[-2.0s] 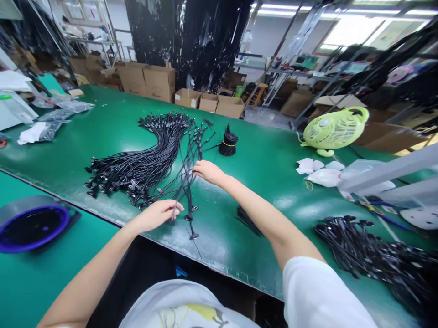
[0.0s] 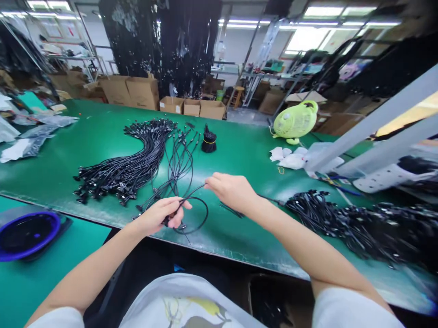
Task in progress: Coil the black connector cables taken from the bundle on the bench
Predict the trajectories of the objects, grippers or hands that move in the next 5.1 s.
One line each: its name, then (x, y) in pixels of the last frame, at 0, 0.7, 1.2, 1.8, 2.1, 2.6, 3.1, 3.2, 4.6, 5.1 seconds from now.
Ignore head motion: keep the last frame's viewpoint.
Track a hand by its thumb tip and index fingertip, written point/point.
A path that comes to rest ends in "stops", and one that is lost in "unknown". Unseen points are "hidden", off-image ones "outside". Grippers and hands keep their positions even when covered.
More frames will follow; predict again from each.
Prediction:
black connector cable: (194, 208) (192, 203) (188, 210) (198, 236) (190, 221) (199, 242) (207, 213) (207, 212) (193, 226) (184, 198)
left hand: (183, 202)/(191, 208) (189, 211)/(190, 221) (189, 210)/(190, 217) (196, 231)/(202, 244) (190, 219)/(187, 234) (199, 239)/(195, 249) (209, 219)/(203, 230) (208, 216)/(203, 226) (192, 231)/(194, 213) (183, 197)/(191, 202)
right hand: (206, 185)/(210, 186) (193, 204)/(193, 200) (196, 192)/(189, 197) (210, 196)/(195, 209) (200, 216)/(193, 208) (205, 238)/(206, 243) (243, 189)/(239, 190) (244, 186)/(241, 188) (198, 230)/(195, 233) unknown

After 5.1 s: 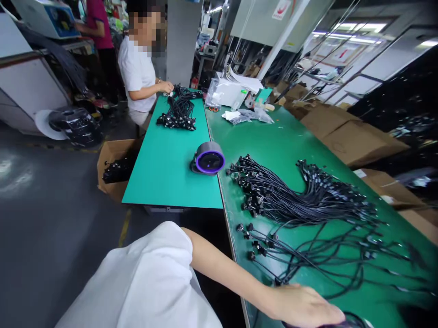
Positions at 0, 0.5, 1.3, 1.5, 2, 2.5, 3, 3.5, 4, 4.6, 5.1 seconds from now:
black connector cable: (342, 321) (299, 314) outside outside outside hidden hidden hidden hidden hidden hidden
black connector cable: hidden hidden hidden hidden hidden hidden hidden (364, 282) outside (372, 300) outside
left hand: (346, 321)/outside (344, 297)/outside outside outside outside outside (292, 281)/(300, 273) (316, 267)/(305, 263) (317, 223)/(297, 224) (335, 246)/(326, 252) outside

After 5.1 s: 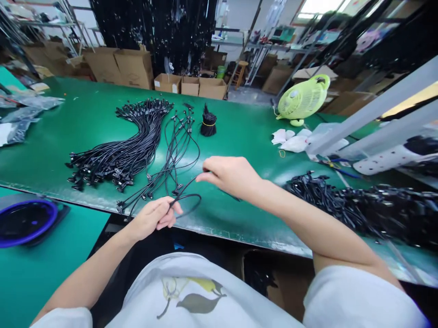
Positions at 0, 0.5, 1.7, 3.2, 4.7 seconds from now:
black connector cable: (186, 198) (175, 183) (193, 203) (208, 232) (215, 203)
left hand: (169, 201)/(179, 212) (158, 182)/(163, 179) (201, 209)/(197, 219) (208, 225)/(200, 237) (205, 205)/(209, 200)
right hand: (198, 177)/(209, 176) (206, 222)/(214, 225) (206, 189)/(193, 195) (213, 227)/(212, 227) (209, 213)/(205, 212)

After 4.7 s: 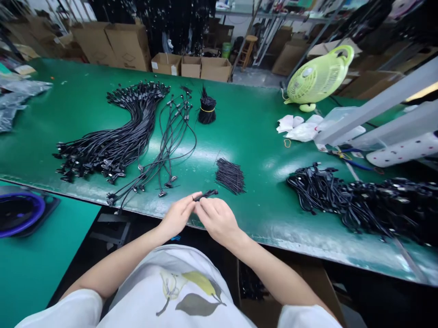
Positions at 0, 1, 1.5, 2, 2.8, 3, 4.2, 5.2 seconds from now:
black connector cable: (204, 196) (180, 188) (170, 184) (184, 194) (212, 192) (222, 187) (221, 218) (210, 208)
black twist tie: (198, 200) hidden hidden hidden (212, 192) (222, 187) hidden hidden

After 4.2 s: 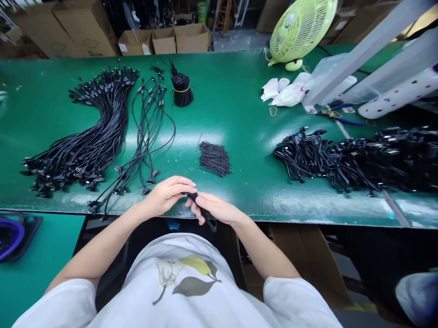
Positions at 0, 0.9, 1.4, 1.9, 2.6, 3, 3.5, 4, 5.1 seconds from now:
black connector cable: (203, 210) (190, 201) (194, 188) (313, 139) hidden hidden hidden hidden hidden
black connector cable: hidden hidden hidden hidden (128, 141) (121, 159) (80, 112) (103, 135) (120, 160)
left hand: (184, 193)/(196, 193) (188, 200)/(203, 194) (199, 188)/(207, 175) unknown
right hand: (194, 199)/(189, 205) (182, 207)/(182, 215) (189, 192)/(188, 186) (303, 143)/(312, 143) (259, 145)/(272, 130) (142, 133)/(143, 133) (131, 69)/(139, 75) (187, 153)/(194, 159) (192, 175)/(186, 171)

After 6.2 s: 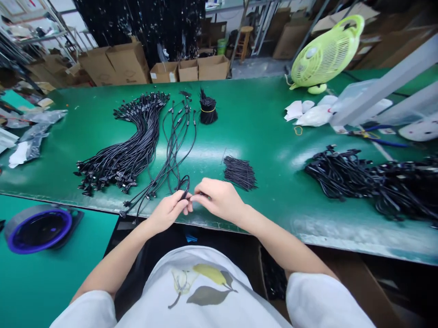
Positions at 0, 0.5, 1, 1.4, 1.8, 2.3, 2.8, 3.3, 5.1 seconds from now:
black connector cable: (185, 190) (193, 197) (197, 209) (201, 217) (198, 204) (205, 231) (208, 224) (206, 191) (193, 217)
left hand: (191, 202)/(194, 206) (185, 199)/(187, 211) (208, 231)/(206, 228) (200, 215)/(207, 227) (199, 211)/(195, 222) (206, 229)/(201, 236) (213, 223)/(206, 233) (207, 198)/(205, 206) (201, 211)/(198, 215)
right hand: (192, 196)/(197, 197) (198, 183)/(198, 192) (195, 192)/(192, 193) (198, 191)/(199, 192) (211, 192)/(209, 185) (204, 237)/(210, 227) (211, 222)/(214, 224) (253, 180)/(253, 181) unknown

